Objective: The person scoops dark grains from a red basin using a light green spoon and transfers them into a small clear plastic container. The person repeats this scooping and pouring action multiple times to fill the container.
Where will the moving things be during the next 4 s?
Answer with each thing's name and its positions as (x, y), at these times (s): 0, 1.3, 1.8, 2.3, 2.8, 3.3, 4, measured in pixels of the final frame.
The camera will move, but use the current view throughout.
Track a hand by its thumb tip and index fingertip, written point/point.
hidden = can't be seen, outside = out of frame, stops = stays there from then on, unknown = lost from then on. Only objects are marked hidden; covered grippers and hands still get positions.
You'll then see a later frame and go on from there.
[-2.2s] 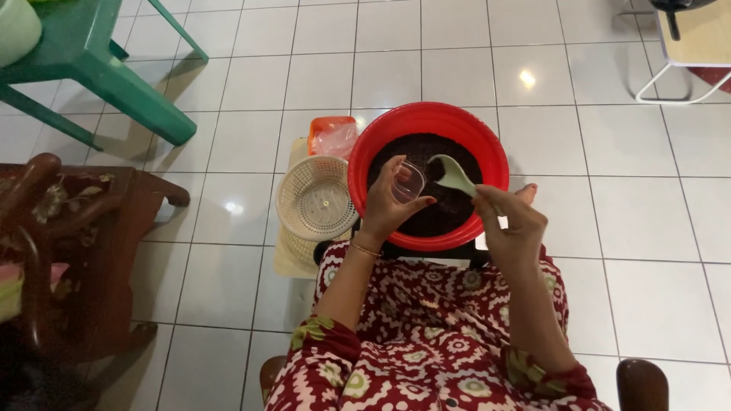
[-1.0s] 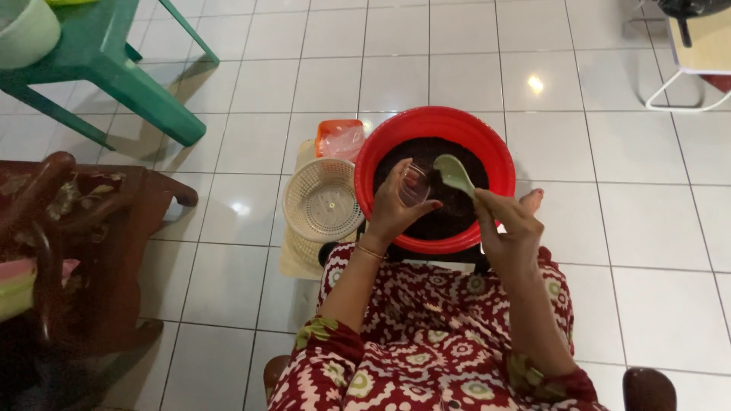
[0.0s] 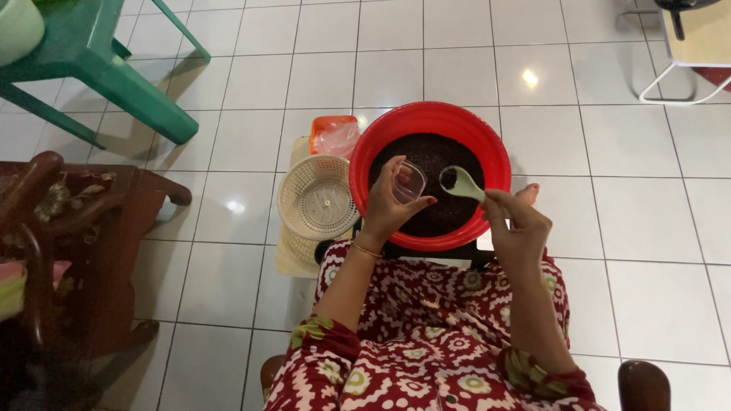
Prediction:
light green spoon: (463, 185) (459, 178) (460, 207) (457, 189) (463, 182) (461, 197) (445, 178)
right hand: (483, 199)/(483, 192) (478, 199)/(480, 190) (469, 213)/(469, 207) (475, 202)/(475, 193) (475, 200)/(474, 192) (466, 208)/(468, 201) (464, 201)/(462, 194)

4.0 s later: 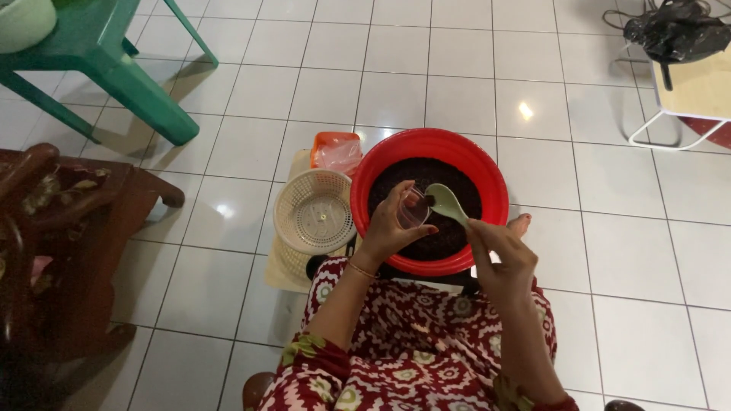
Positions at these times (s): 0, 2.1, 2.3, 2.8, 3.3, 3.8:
light green spoon: (448, 205) (477, 229) (477, 229) (471, 256) (471, 251) (483, 239)
small clear plastic bag: (413, 208) (414, 200) (410, 206) (416, 226) stops
left hand: (439, 234)/(414, 182) (436, 220)/(410, 175) (434, 228)/(407, 181) (442, 250)/(414, 200) (443, 251)/(410, 199) (446, 257)/(417, 203)

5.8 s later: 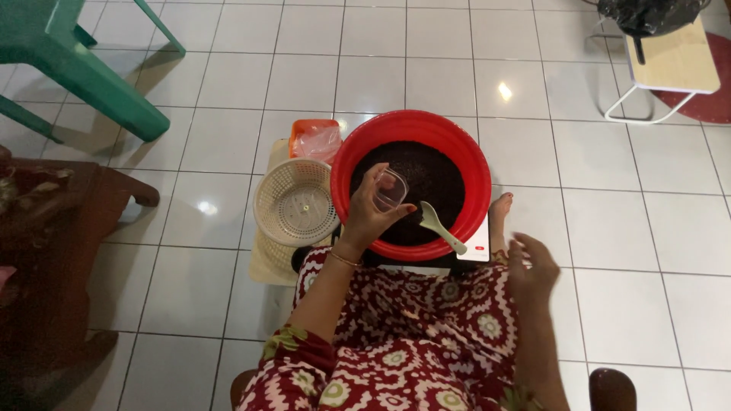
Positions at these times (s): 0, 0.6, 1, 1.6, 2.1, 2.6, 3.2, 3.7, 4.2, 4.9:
small clear plastic bag: (389, 190) (379, 186) (377, 183) (389, 182) (393, 183) (395, 181) (410, 181) (407, 181) (406, 179) (407, 168)
black stool: (416, 264) (416, 264) (416, 264) (416, 264) (416, 264) (422, 260) (432, 254) (429, 254) (431, 251) (436, 239)
red basin of dark grains: (410, 185) (410, 185) (410, 185) (410, 185) (410, 185) (412, 180) (421, 174) (418, 173) (418, 174) (418, 160)
left hand: (417, 211)/(387, 167) (409, 206)/(375, 160) (406, 202)/(372, 157) (419, 201)/(386, 153) (421, 203)/(389, 156) (423, 204)/(392, 156) (439, 202)/(407, 155) (435, 200)/(402, 152) (434, 199)/(402, 153) (428, 188)/(405, 141)
right hand: (507, 245)/(512, 238) (549, 264)/(555, 270) (497, 261)/(500, 249) (513, 265)/(518, 255) (492, 270)/(501, 267) (448, 256)/(460, 269) (467, 246)/(476, 253) (460, 245)/(472, 251) (453, 253)/(455, 254) (507, 223)/(500, 219)

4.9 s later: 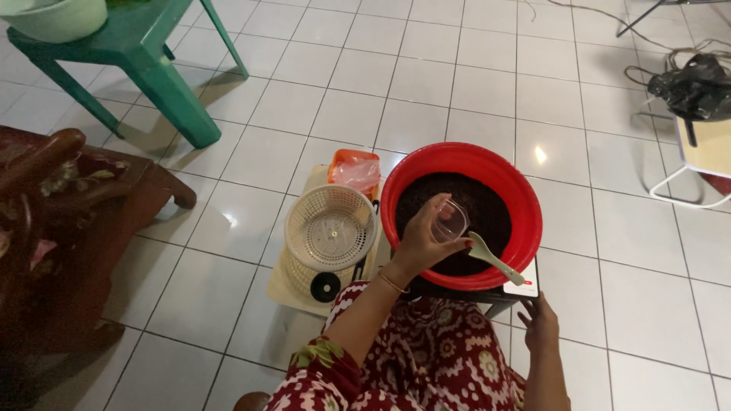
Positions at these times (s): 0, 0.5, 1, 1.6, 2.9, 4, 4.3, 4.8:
cream folding lap table: (302, 274) (302, 274) (302, 274) (302, 274) (302, 274) (299, 256) (314, 243) (312, 240)
black stool: (468, 297) (469, 296) (469, 300) (396, 272) stops
left hand: (468, 245)/(450, 196) (469, 247)/(451, 196) (470, 248)/(455, 198) (476, 255)/(461, 204) (424, 249)/(416, 209) (310, 275)/(278, 287) (321, 266)/(300, 267) (315, 268)/(309, 270)
right hand: (537, 291)/(530, 286) (525, 278)/(520, 271) (527, 287)/(522, 278) (533, 325)/(528, 323) (461, 242)/(458, 240) (456, 227)/(456, 227) (457, 230)/(455, 229) (464, 227)/(461, 228)

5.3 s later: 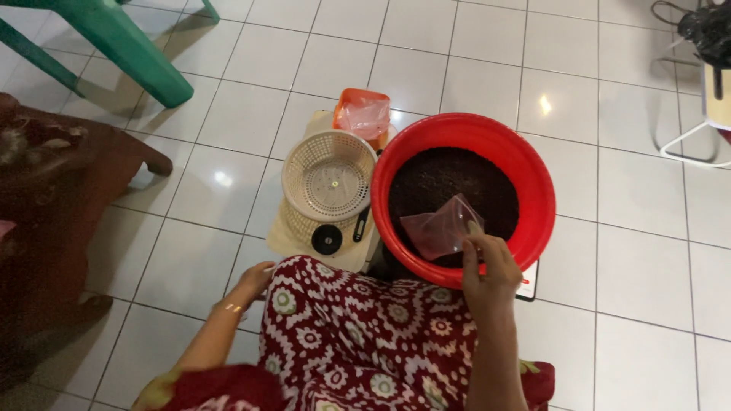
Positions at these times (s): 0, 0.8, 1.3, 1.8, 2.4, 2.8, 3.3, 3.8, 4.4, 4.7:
small clear plastic bag: (442, 229) (446, 234) (448, 236) (449, 229) (446, 226) (448, 226) (452, 231) (457, 251) stops
white perforated basket: (330, 176) (330, 176) (330, 176) (330, 176) (330, 176) (341, 189) (347, 203) (337, 223) stops
orange tub of plastic bags: (362, 115) (362, 115) (362, 115) (362, 115) (362, 115) (362, 115) (362, 115) (372, 125) (364, 137) (361, 143)
cream folding lap table: (303, 224) (303, 224) (307, 230) (311, 228) (312, 235) (321, 162) stops
left hand: (279, 272)/(280, 266) (257, 351)/(254, 329) (292, 270)/(278, 263) (308, 258)/(302, 264) (292, 244)/(289, 249) (314, 225)/(291, 203) (310, 208)/(295, 189) (369, 173)/(373, 167) (381, 169)/(379, 180) (393, 182)/(385, 178)
right hand: (467, 241)/(468, 241) (464, 246)/(467, 247) (464, 251)/(466, 251) (466, 248)/(466, 245) (464, 245)/(463, 243) (463, 243)/(464, 244) (471, 251)/(471, 252) (480, 271)/(482, 271) (478, 273)/(481, 272) (476, 277)/(479, 275)

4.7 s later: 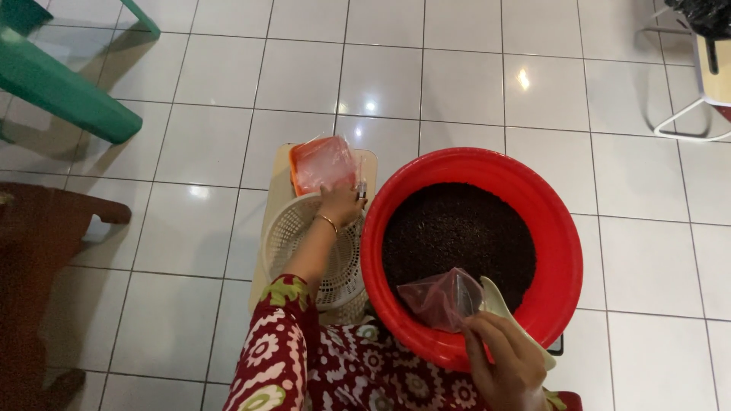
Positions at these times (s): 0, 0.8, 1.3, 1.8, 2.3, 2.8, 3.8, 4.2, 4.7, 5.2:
light green spoon: (503, 311) (503, 311) (503, 311) (503, 311) (501, 321) (497, 301) (504, 282) (506, 285) (485, 271) (517, 292)
small clear plastic bag: (441, 300) (444, 293) (444, 290) (446, 297) (417, 275) (423, 272) (429, 270) (428, 262) (429, 269) (433, 271)
orange tub of plastic bags: (323, 166) (341, 174) (332, 190) stops
left hand: (366, 198)/(358, 193) (363, 213)/(360, 210) (373, 273)/(359, 225) (459, 335)/(438, 255) (449, 302)/(412, 232) (453, 303)/(414, 228) (457, 303)/(421, 218) (456, 293)/(423, 216) (456, 301)/(422, 220) (458, 304)/(424, 220)
right hand: (466, 326)/(468, 323) (463, 318)/(467, 313) (461, 312)/(465, 312) (444, 327)/(443, 320) (516, 320)/(526, 308) (495, 301)/(500, 290) (531, 280)/(527, 273) (527, 293)/(526, 291) (498, 263)/(496, 260) (539, 302)/(541, 299)

